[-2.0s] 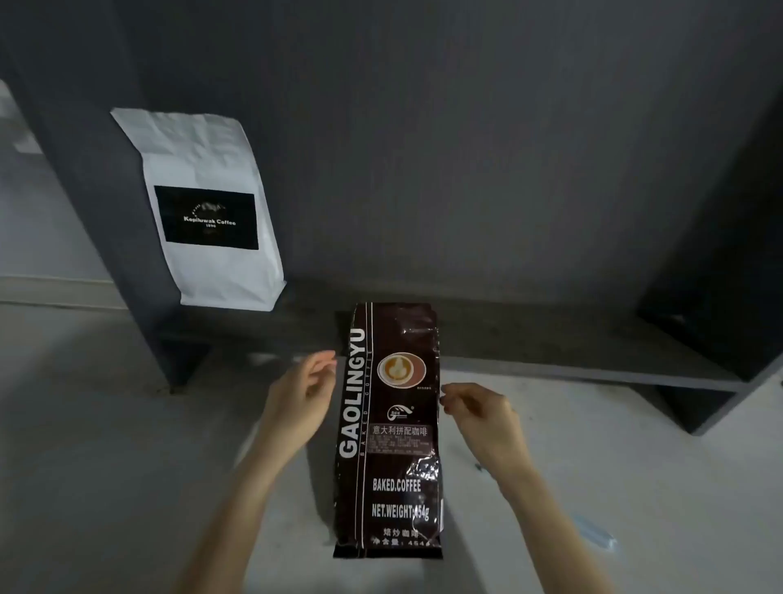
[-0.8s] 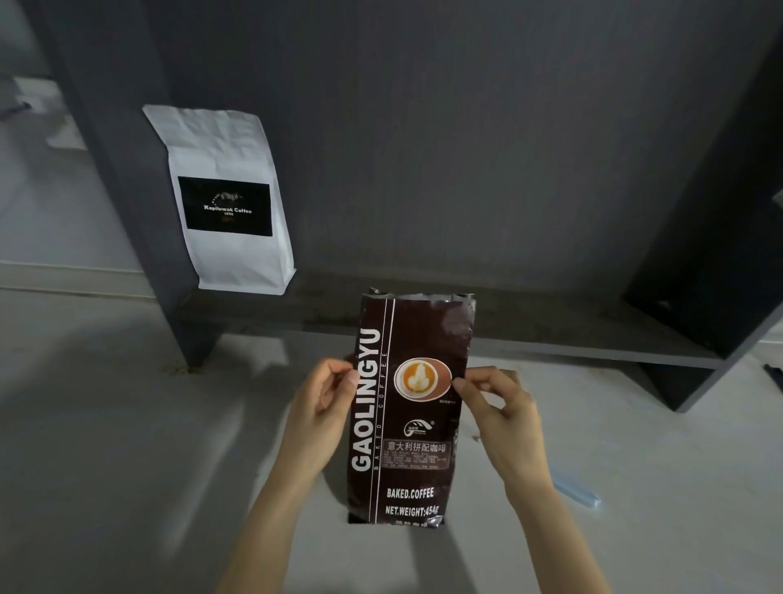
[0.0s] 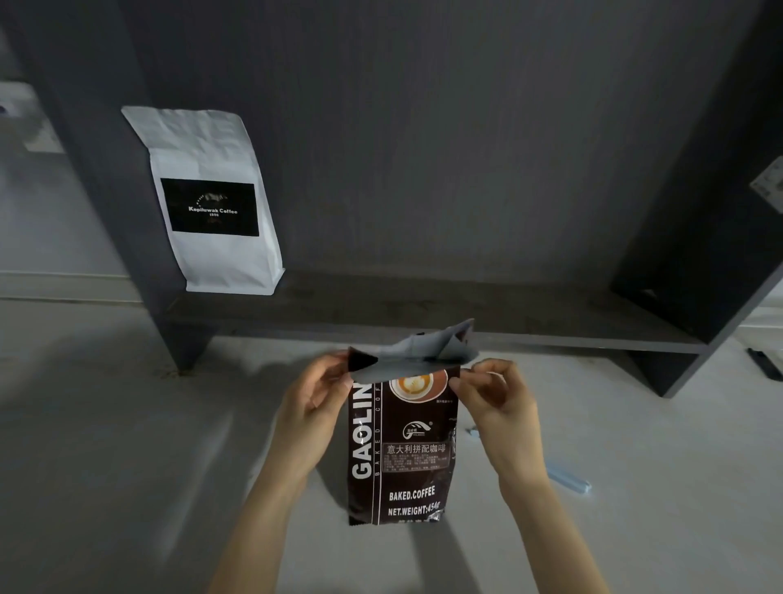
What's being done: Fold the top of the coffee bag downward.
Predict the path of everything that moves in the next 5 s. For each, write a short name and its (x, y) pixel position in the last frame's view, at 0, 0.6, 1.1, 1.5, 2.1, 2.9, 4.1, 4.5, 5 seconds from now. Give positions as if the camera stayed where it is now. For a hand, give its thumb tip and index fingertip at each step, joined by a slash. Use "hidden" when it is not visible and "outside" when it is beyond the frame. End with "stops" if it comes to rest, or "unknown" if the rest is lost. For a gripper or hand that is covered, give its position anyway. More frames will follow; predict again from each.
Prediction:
dark brown coffee bag: (405, 435) (404, 442) (404, 443) (401, 441) (399, 442) (406, 408) (397, 362) stops
left hand: (349, 377)/(361, 361) (337, 347)/(363, 358) (364, 373)/(369, 358) (368, 397)/(364, 354) (367, 408)/(370, 387) (375, 363)/(374, 353) (371, 333)/(359, 306) (372, 335)/(350, 303) (456, 414)/(464, 400)
right hand: (452, 378)/(469, 370) (484, 352)/(446, 360) (459, 393)/(444, 362) (448, 399)/(446, 361) (442, 407)/(438, 389) (455, 370)/(455, 367) (436, 335)/(439, 311) (449, 324)/(457, 297) (518, 426)/(516, 403)

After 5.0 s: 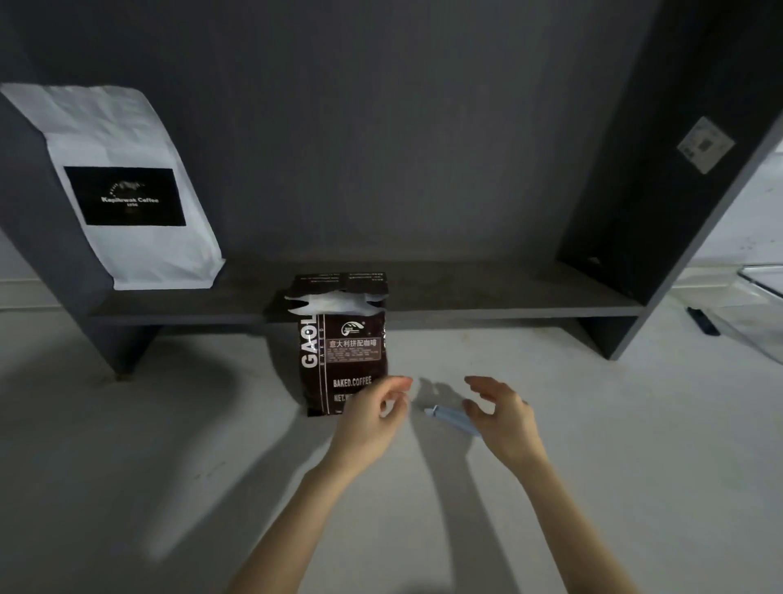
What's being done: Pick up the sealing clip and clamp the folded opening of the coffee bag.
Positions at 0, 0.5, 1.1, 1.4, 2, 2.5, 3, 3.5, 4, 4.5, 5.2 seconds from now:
dark brown coffee bag: (343, 347) (343, 347) (343, 347) (343, 347) (343, 347) (343, 347) (343, 347) (343, 347) (344, 349) (341, 383) (333, 411)
light blue sealing clip: (462, 420) (473, 426) (394, 388) (363, 390) (357, 383) (337, 385) (345, 365) (393, 278) (418, 272) (401, 322) (342, 352)
left hand: (404, 394)/(412, 379) (430, 418)/(434, 395) (340, 370)/(353, 364) (302, 360)/(315, 360) (283, 351)/(299, 356) (248, 358)/(261, 358) (255, 347)/(267, 345) (276, 278)/(282, 269) (312, 302)/(311, 288) (309, 348)/(308, 342) (299, 368)/(294, 348)
right hand: (466, 400)/(465, 377) (488, 436)/(473, 414) (408, 400)/(391, 382) (369, 407)/(361, 383) (363, 404)/(353, 379) (378, 416)/(358, 407) (395, 387)/(375, 382) (440, 301)/(426, 292) (455, 294)/(445, 285) (435, 341)/(424, 328) (382, 357)/(371, 338)

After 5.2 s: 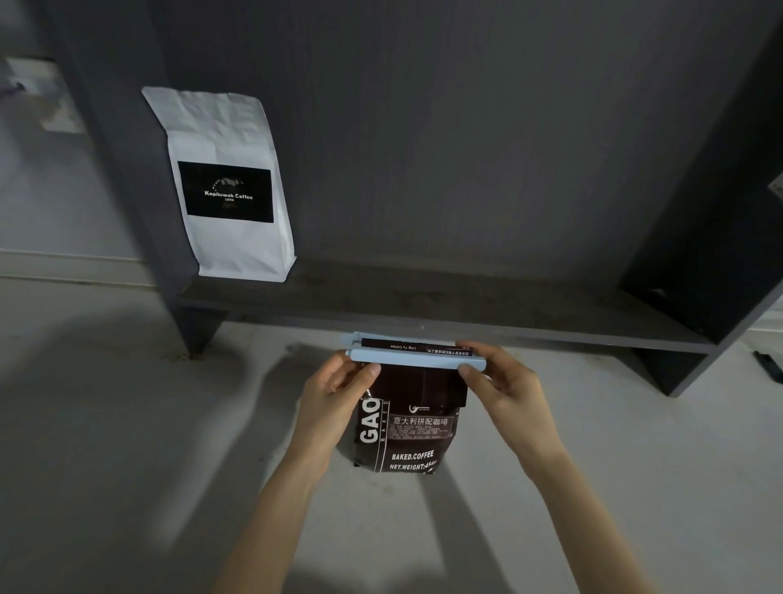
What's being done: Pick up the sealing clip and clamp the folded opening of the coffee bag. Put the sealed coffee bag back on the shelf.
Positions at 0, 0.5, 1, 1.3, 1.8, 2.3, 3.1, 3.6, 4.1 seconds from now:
dark brown coffee bag: (407, 412) (409, 413) (409, 413) (409, 412) (411, 414) (409, 407) (382, 341) (334, 224) (330, 212)
light blue sealing clip: (415, 356) (416, 361) (415, 361) (415, 360) (417, 363) (413, 352) (380, 274) (333, 164) (336, 164)
left hand: (378, 367)/(376, 347) (378, 368)/(376, 350) (368, 362)/(376, 346) (370, 358)/(372, 353) (373, 363)/(368, 364) (383, 399)/(379, 360) (347, 376)/(339, 338) (305, 268)/(295, 235) (303, 246)/(297, 215)
right hand: (459, 365)/(452, 345) (460, 367)/(457, 348) (460, 367)/(457, 354) (462, 367)/(459, 353) (464, 370)/(460, 359) (458, 393)/(462, 357) (428, 371)/(421, 331) (384, 265)/(373, 235) (365, 256)/(362, 222)

